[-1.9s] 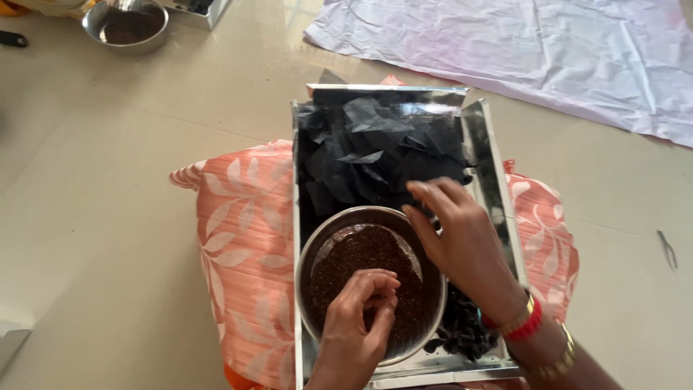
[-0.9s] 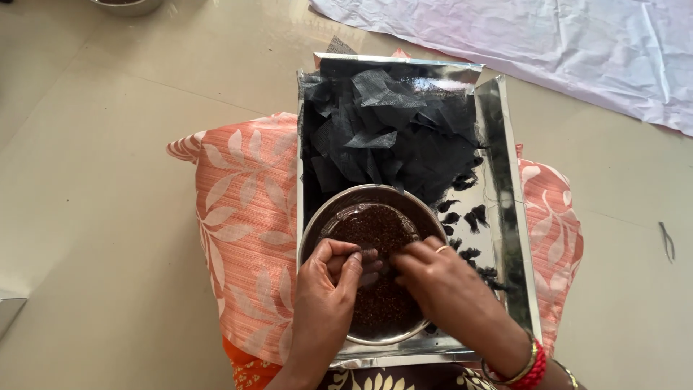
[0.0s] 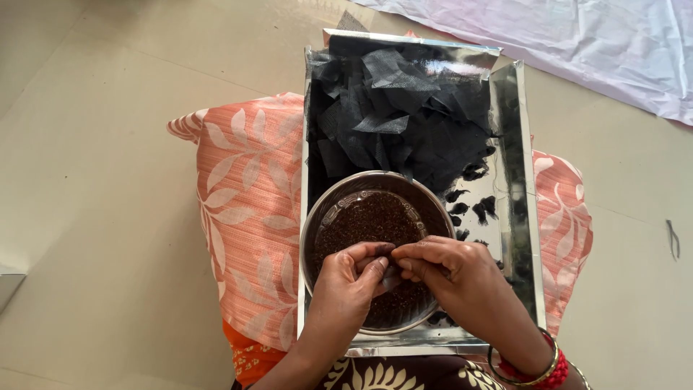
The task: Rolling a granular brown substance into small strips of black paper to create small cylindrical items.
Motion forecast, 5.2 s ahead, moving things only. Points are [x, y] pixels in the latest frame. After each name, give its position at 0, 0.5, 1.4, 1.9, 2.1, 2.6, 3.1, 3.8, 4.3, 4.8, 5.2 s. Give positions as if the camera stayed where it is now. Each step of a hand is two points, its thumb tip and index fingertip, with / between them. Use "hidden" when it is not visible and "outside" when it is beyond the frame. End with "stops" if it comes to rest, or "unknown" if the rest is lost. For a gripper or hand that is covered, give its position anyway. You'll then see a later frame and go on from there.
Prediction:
small black paper piece: [390, 271] [391, 272] [396, 269] [398, 258] [395, 260] [392, 260] [391, 262] [396, 265] [396, 263] [399, 260] [404, 262]
left hand: [386, 257]/[398, 248] [385, 258]/[396, 248] [381, 255]/[397, 245] [388, 260]/[398, 252] [386, 257]/[395, 252] [386, 256]/[390, 258] [384, 253]/[385, 254] [384, 253]/[395, 251] [382, 255]/[393, 254] [403, 275]/[401, 254] [401, 269]/[406, 260]
right hand: [409, 267]/[399, 255] [411, 267]/[400, 256] [422, 255]/[421, 236] [412, 259]/[408, 246] [410, 264]/[404, 247] [400, 272]/[403, 250] [391, 282]/[402, 259] [415, 275]/[415, 273] [418, 269]/[419, 265] [425, 263]/[424, 257] [414, 269]/[411, 250]

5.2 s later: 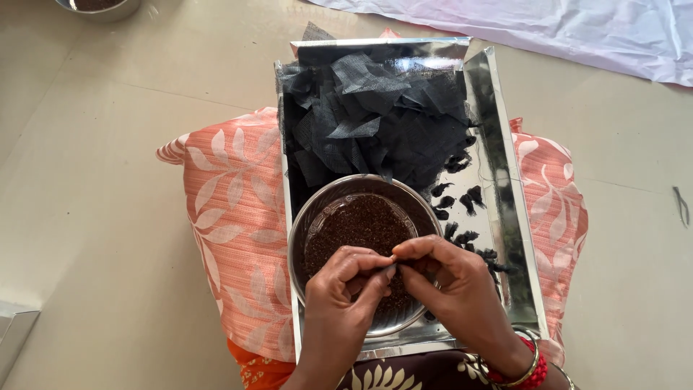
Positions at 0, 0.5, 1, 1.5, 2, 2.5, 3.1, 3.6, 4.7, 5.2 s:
small black paper piece: [392, 266] [396, 268] [396, 268] [394, 264] [387, 265] [391, 264] [397, 263] [406, 268] [398, 282] [404, 286]
left hand: [389, 274]/[393, 265] [389, 272]/[382, 262] [389, 275]/[380, 258] [387, 271]/[387, 255] [379, 272]/[378, 264] [383, 275]/[384, 265] [390, 278]/[385, 242] [396, 278]/[398, 264] [395, 283]/[398, 281] [399, 288]/[401, 280]
right hand: [404, 272]/[399, 254] [411, 274]/[396, 263] [411, 274]/[398, 263] [411, 270]/[404, 256] [405, 274]/[395, 253] [405, 270]/[400, 258] [394, 273]/[386, 258] [413, 268]/[406, 260] [418, 295]/[396, 274] [423, 295]/[413, 280]

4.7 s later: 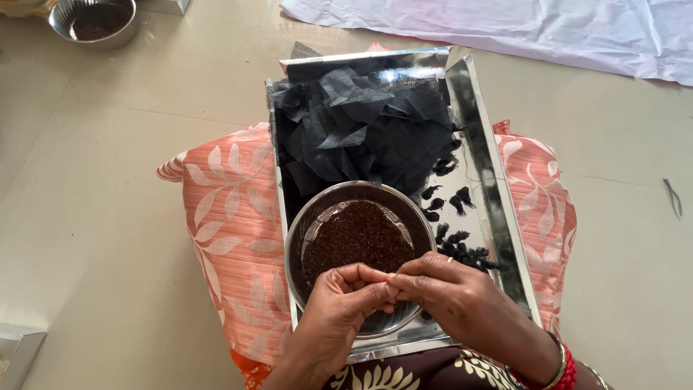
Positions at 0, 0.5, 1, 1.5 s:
left hand: [387, 284]/[390, 282] [391, 289]/[393, 281] [398, 306]/[400, 287] [395, 289]/[394, 281]
right hand: [409, 295]/[387, 275] [414, 294]/[403, 280] stops

